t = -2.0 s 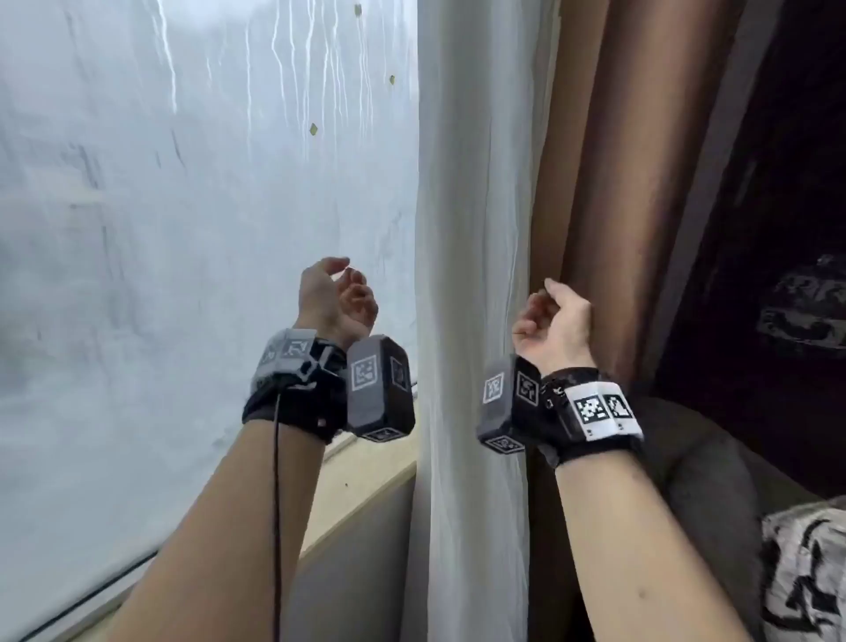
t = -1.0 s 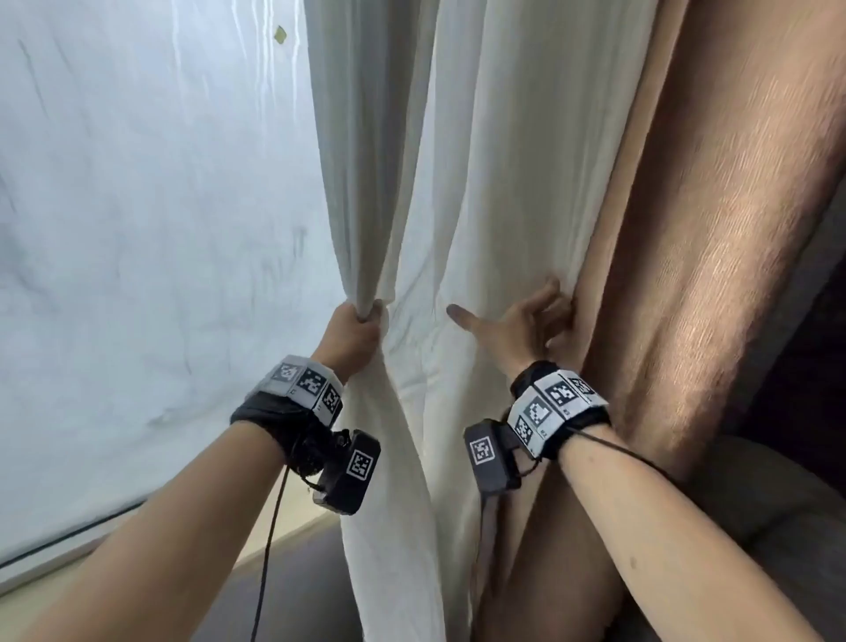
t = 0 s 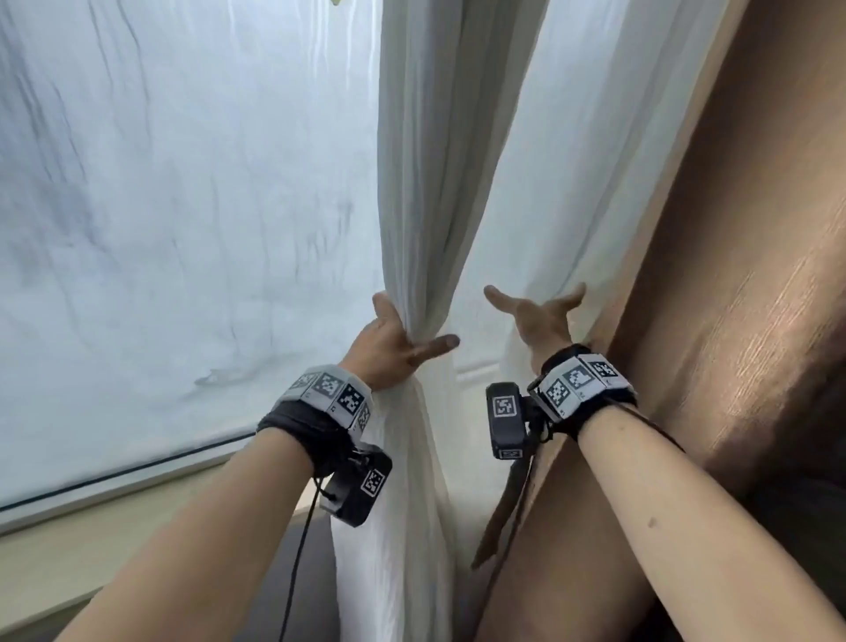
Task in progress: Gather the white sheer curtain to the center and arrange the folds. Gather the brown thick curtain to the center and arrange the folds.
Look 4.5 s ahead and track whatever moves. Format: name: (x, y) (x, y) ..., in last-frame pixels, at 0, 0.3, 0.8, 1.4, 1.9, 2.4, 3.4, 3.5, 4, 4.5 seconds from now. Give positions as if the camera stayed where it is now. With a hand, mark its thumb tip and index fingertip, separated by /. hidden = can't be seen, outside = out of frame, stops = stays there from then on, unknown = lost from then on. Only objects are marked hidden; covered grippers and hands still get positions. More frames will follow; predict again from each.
white sheer curtain: (426, 258) (437, 244) (432, 250) (453, 248) (447, 250) (458, 243) (480, 265) (487, 266) (491, 271) (528, 282)
brown thick curtain: (727, 278) (727, 278) (727, 278) (727, 278) (727, 278) (727, 278) (727, 278) (727, 278) (694, 314) (671, 319)
left hand: (455, 334)/(407, 302) (447, 341)/(443, 315) (411, 315)/(419, 297) (445, 353)/(452, 342) (450, 352)/(444, 342) (462, 344)/(393, 302) (476, 346)/(475, 340) (481, 345)/(474, 336) (483, 371)/(481, 357) (518, 380)/(513, 375)
right hand: (487, 288)/(574, 289) (426, 318)/(415, 310) (496, 266)/(593, 293) (404, 303)/(416, 300) (408, 290)/(506, 268) (419, 304)/(420, 304) (485, 315)/(511, 278) (543, 307)/(560, 256) (563, 350)/(573, 354) (587, 380)/(595, 335)

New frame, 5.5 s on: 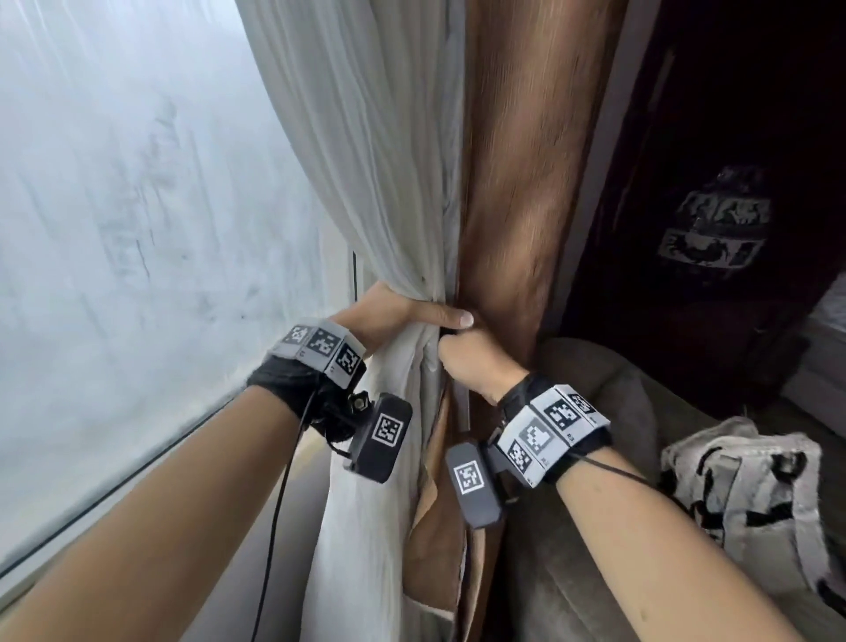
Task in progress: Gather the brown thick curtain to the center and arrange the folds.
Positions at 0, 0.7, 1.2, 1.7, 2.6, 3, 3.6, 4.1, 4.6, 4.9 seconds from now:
white sheer curtain: (403, 225) (337, 226) (291, 226) (308, 212) (202, 210) (217, 206) (281, 220) (265, 216) (232, 220) (240, 220)
brown thick curtain: (509, 238) (479, 242) (458, 244) (465, 234) (476, 216) (450, 195) (517, 201) (541, 196) (513, 201) (509, 204)
left hand: (464, 327)/(465, 294) (402, 318)/(398, 292) (361, 316)/(357, 293) (369, 318)/(351, 299) (287, 306)/(264, 268) (300, 317)/(300, 292) (355, 312)/(341, 286) (348, 290)/(331, 267) (330, 305)/(291, 262) (354, 316)/(320, 269)
right hand: (436, 336)/(410, 329) (449, 284)/(500, 259) (381, 281)/(398, 271) (309, 280)/(335, 282) (383, 283)/(390, 279) (315, 286)/(314, 265) (346, 288)/(362, 302) (345, 293)/(336, 299) (385, 260)/(435, 239) (361, 284)/(352, 274)

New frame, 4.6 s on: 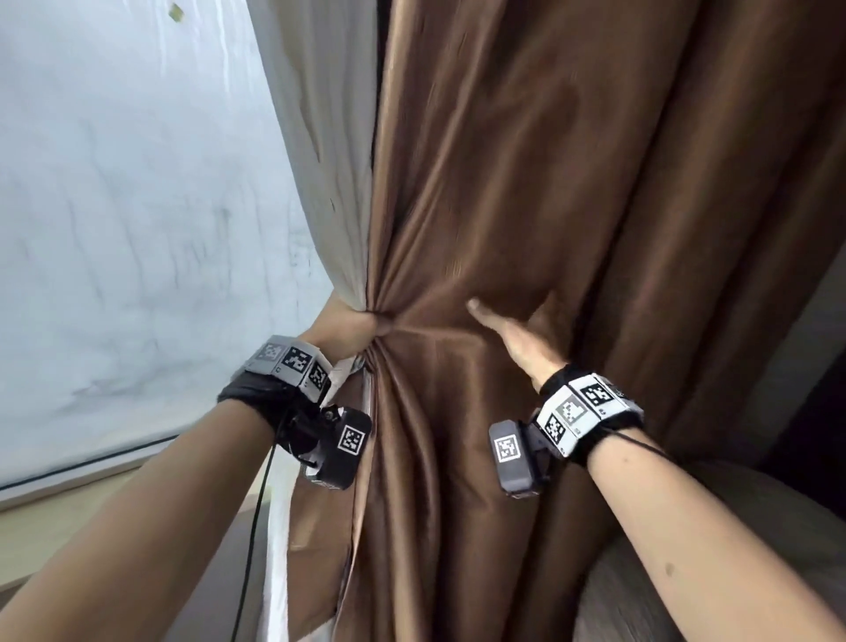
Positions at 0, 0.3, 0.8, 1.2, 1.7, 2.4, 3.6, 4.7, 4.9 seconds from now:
white sheer curtain: (341, 238) (337, 238) (340, 241) (367, 251) (325, 235) (329, 238) (310, 229) (316, 237) (335, 243)
brown thick curtain: (542, 258) (511, 258) (508, 258) (521, 261) (497, 265) (488, 255) (479, 256) (476, 262) (483, 262)
left hand: (396, 325)/(383, 281) (400, 338)/(400, 292) (388, 320)/(384, 289) (412, 359)/(423, 319) (382, 306)/(374, 285) (385, 318)/(382, 292) (368, 302)/(355, 283) (379, 310)/(368, 283) (414, 311)/(395, 274)
right hand: (465, 298)/(545, 292) (433, 314)/(431, 304) (413, 298)/(428, 312) (406, 356)/(408, 302) (398, 363)/(383, 338) (433, 315)/(437, 326) (376, 347)/(383, 315) (409, 331)/(413, 320) (396, 351)/(389, 349)

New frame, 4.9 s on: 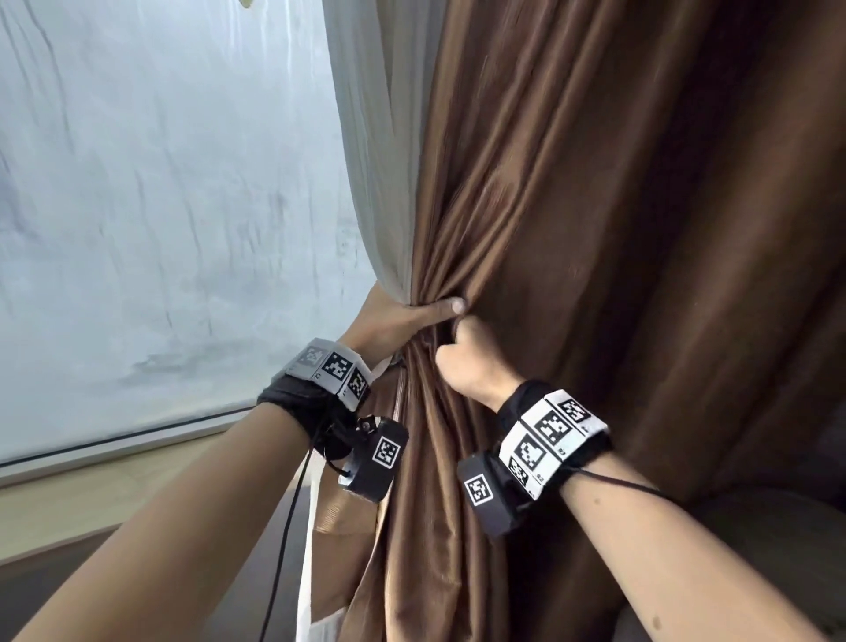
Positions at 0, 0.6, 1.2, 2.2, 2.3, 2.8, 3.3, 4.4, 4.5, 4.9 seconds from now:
white sheer curtain: (389, 232) (317, 212) (332, 216) (354, 227) (338, 226) (338, 232) (338, 230) (323, 228) stops
brown thick curtain: (542, 258) (503, 253) (496, 255) (512, 261) (503, 253) (481, 257) (495, 260) (504, 261) (500, 261) (482, 260)
left hand: (466, 305)/(447, 266) (392, 304)/(391, 282) (406, 318)/(408, 294) (420, 313)/(408, 297) (393, 314)/(377, 285) (402, 344)/(399, 319) (401, 320)/(390, 293) (396, 339)/(388, 306) (405, 346)/(396, 311) (394, 350)/(398, 312)
right hand: (443, 346)/(435, 344) (481, 294)/(500, 286) (442, 297)/(444, 294) (383, 299)/(378, 291) (433, 295)/(435, 278) (445, 301)/(446, 290) (445, 303)/(455, 309) (478, 299)/(514, 309) (467, 305)/(488, 305) (456, 305)/(454, 302)

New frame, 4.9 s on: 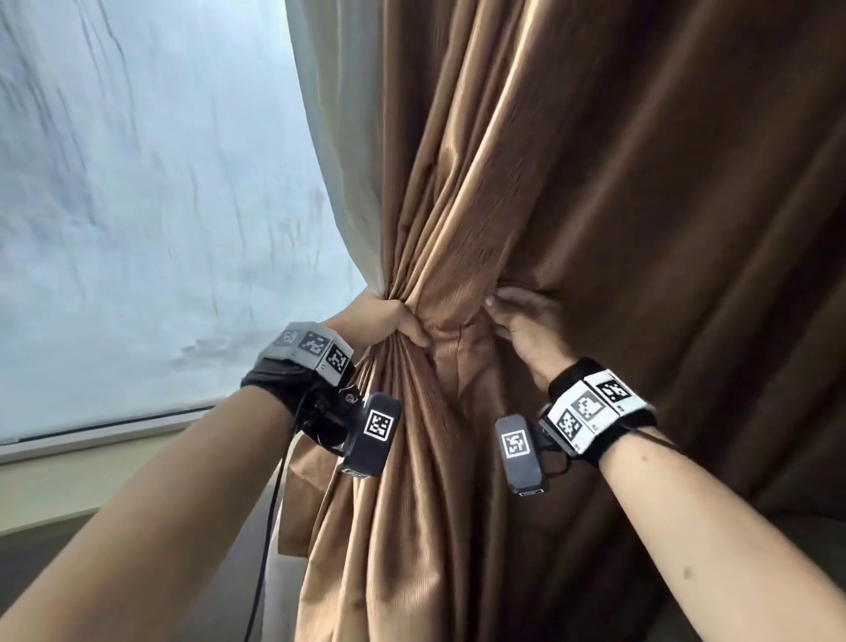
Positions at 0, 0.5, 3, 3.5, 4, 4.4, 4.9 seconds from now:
white sheer curtain: (360, 225) (417, 236) hidden (384, 223) (393, 226) (398, 235) (441, 241)
brown thick curtain: (516, 258) (558, 264) hidden (545, 257) (531, 253) (544, 261) (582, 269)
left hand: (423, 344)/(428, 308) (471, 343)/(462, 292) unknown
right hand: (487, 302)/(485, 299) (468, 308)/(473, 326) unknown

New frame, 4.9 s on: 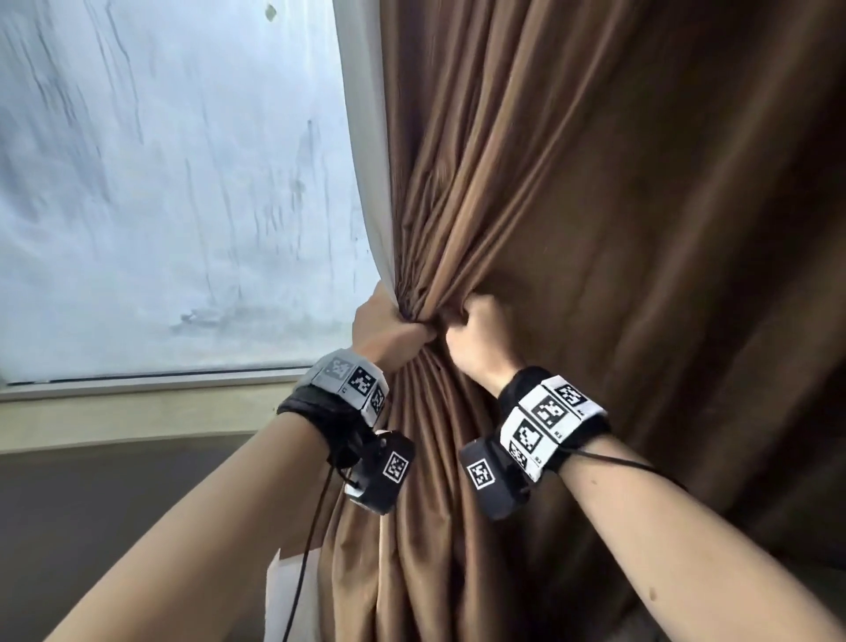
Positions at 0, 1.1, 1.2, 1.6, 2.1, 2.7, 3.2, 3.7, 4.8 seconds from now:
white sheer curtain: (378, 225) (330, 213) (332, 215) (331, 217) (364, 221) (347, 216) (345, 220) (343, 219) (388, 223)
brown thick curtain: (516, 258) (490, 255) (484, 257) (478, 253) (499, 244) (491, 247) (500, 256) (496, 261) (516, 256)
left hand: (437, 328)/(411, 290) (396, 326)/(390, 310) (395, 329)/(393, 310) (396, 337)/(396, 308) (428, 316)/(402, 280) (430, 313)/(391, 280) (418, 337)/(413, 300) (419, 323)/(404, 292) (456, 309)/(403, 292)
right hand: (445, 307)/(454, 320) (467, 293)/(503, 283) (458, 294)/(472, 284) (425, 291)/(424, 277) (420, 279)/(438, 313) (409, 267)/(407, 292) (487, 291)/(505, 283) (487, 297)/(501, 297) (395, 293)/(406, 307)

